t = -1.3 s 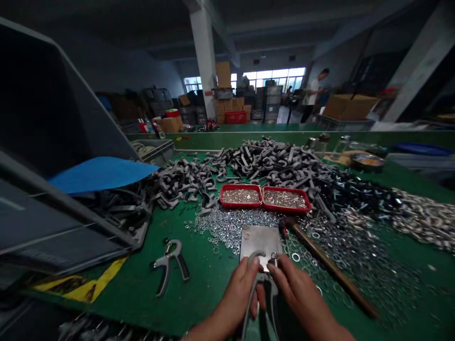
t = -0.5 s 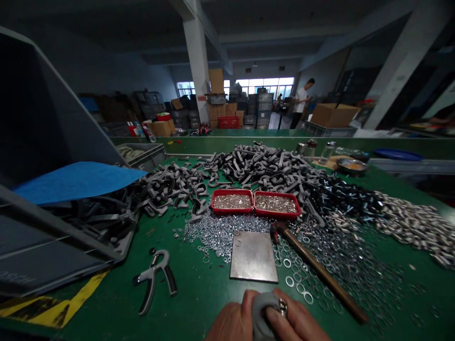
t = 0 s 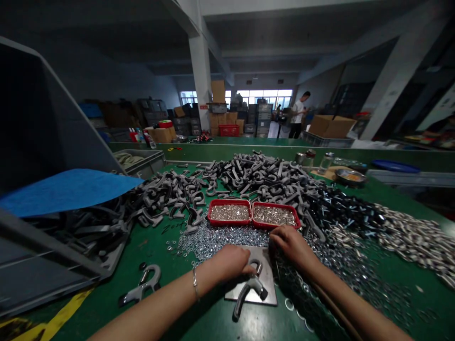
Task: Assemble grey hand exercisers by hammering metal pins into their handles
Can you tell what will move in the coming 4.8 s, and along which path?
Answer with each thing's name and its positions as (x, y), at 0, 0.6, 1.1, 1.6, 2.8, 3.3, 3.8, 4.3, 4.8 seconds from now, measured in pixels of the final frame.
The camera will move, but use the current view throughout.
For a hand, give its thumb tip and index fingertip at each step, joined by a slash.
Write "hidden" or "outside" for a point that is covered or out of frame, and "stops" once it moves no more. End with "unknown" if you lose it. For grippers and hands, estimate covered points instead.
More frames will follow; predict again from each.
grey hand exerciser: (250, 284) (248, 277) (248, 277) (248, 277) (255, 276) (255, 278) (251, 272) (250, 273) (248, 275)
wooden-handled hammer: (323, 298) hidden hidden hidden (290, 253) (284, 271) (284, 265) (306, 269) (306, 269)
red-handled screwdriver: (273, 251) (273, 251) (273, 251) (273, 251) (273, 251) (273, 251) (272, 247) (271, 242) (262, 245)
left hand: (256, 271)/(247, 260) (262, 211)/(263, 214) (256, 219)/(257, 219) (218, 253)/(220, 252) (251, 260)/(247, 262) (251, 284)/(255, 268) (249, 282)/(244, 249) (248, 287)/(243, 265) (245, 282)/(243, 264)
right hand: (272, 235)/(269, 237) (270, 213)/(268, 214) (269, 215)/(268, 213) (277, 245)/(274, 247) (300, 262)/(304, 265) (292, 282)/(288, 282) (285, 264)/(282, 272) (269, 245)/(274, 249) (258, 245)/(260, 249)

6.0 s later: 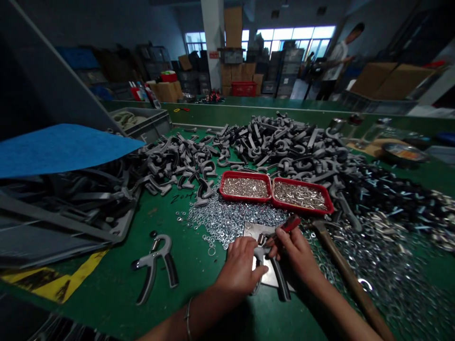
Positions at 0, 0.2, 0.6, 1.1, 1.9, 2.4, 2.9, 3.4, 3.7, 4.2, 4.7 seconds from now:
grey hand exerciser: (265, 260) (264, 261) (264, 261) (266, 255) (266, 255) (266, 255) (270, 260) (272, 260) (266, 261) (265, 262) (273, 273)
red-handled screwdriver: (287, 229) (287, 230) (265, 226) (295, 226) hidden hidden hidden (297, 232) stops
left hand: (263, 268)/(261, 247) (263, 267)/(261, 247) (263, 265)/(261, 246) (256, 231)/(254, 230) (238, 181)/(240, 183) (245, 240)/(246, 241) (261, 248)/(261, 250) (267, 252)/(265, 254) (262, 254)/(260, 256) (265, 250)/(262, 253) (271, 260)/(266, 255)
right hand: (278, 230)/(278, 236) (279, 231)/(278, 237) (262, 230)/(264, 233) (297, 225)/(300, 226) (252, 189)/(254, 186) (249, 190)/(250, 185) (259, 193)/(262, 193) (284, 248)/(284, 253) (271, 253)/(267, 255) (272, 254)/(268, 258) (279, 274)/(264, 260)

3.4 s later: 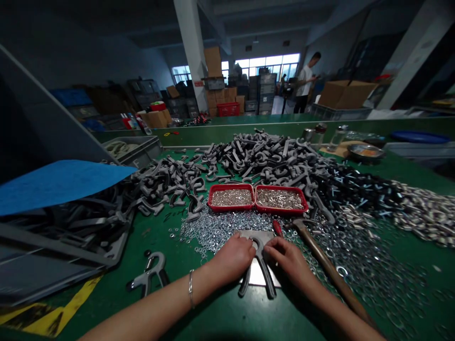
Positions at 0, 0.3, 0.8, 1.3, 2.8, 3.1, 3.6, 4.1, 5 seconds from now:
grey hand exerciser: (257, 260) (253, 261) (252, 263) (260, 271) (257, 260) stops
wooden-handled hammer: (326, 265) (326, 265) (326, 265) (326, 265) (322, 252) (293, 250) (284, 253) (329, 253) (328, 266)
red-handled screwdriver: (278, 230) (278, 230) (278, 230) (278, 230) (278, 230) (278, 230) (278, 230) (278, 230) (284, 223)
left hand: (253, 253)/(252, 255) (249, 254)/(248, 257) (251, 251)/(249, 254) (257, 259)/(253, 256) (251, 238)/(250, 241) (250, 246)/(251, 237) (234, 234)/(237, 227) unknown
right hand: (266, 246)/(267, 251) (256, 253)/(252, 255) (257, 253)/(256, 259) (264, 270)/(250, 260) (313, 246)/(310, 249) (299, 259)/(293, 257) (289, 265)/(288, 271) (330, 257)/(327, 263) (282, 227)/(285, 231)

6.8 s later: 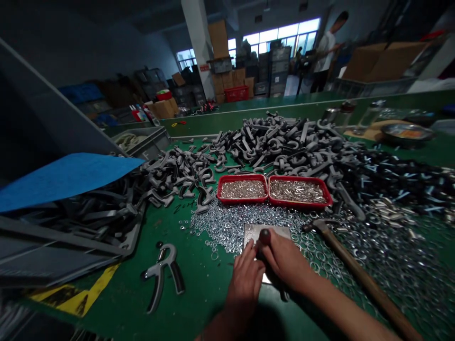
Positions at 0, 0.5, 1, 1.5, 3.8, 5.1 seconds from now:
grey hand exerciser: (259, 258) (268, 262) (272, 256) (276, 255) (167, 262) (165, 265)
wooden-handled hammer: (352, 265) (352, 265) (352, 265) (340, 253) (335, 262) (335, 276)
red-handled screwdriver: (264, 239) (278, 244) (304, 255) stops
left hand: (260, 269)/(267, 268) (262, 263)/(266, 265) (268, 246)/(268, 247) (271, 250)/(270, 254) (169, 242)/(172, 231) (217, 257)/(226, 258)
right hand: (264, 239)/(263, 241) (274, 244)/(271, 245) (307, 253)/(303, 257) (343, 261)/(336, 254) (333, 272)/(338, 283) (287, 271)/(288, 271)

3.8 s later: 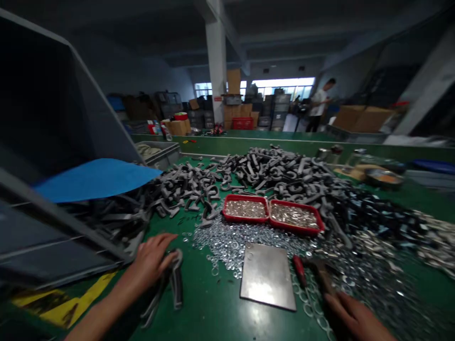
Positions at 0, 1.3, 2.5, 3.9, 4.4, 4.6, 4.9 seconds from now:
wooden-handled hammer: (328, 287) (329, 299) stops
grey exerciser handle piece: hidden (229, 276) outside outside (221, 285) (250, 283) (259, 280)
metal coil spring: hidden (282, 298) outside (265, 327) (212, 271) (240, 272) (249, 265)
left hand: (178, 250)/(180, 240) (221, 271)/(228, 273) outside outside (224, 270)/(227, 278) (249, 272)/(253, 274) (259, 267)/(257, 266)
right hand: (327, 296)/(331, 310) (288, 284)/(288, 286) outside (268, 304)/(265, 311) (253, 266)/(252, 267) (260, 282)/(252, 282) (268, 283)/(265, 288)

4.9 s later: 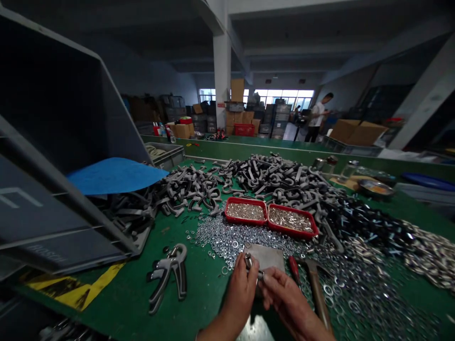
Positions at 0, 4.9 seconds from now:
right hand: (265, 275)/(262, 281) outside

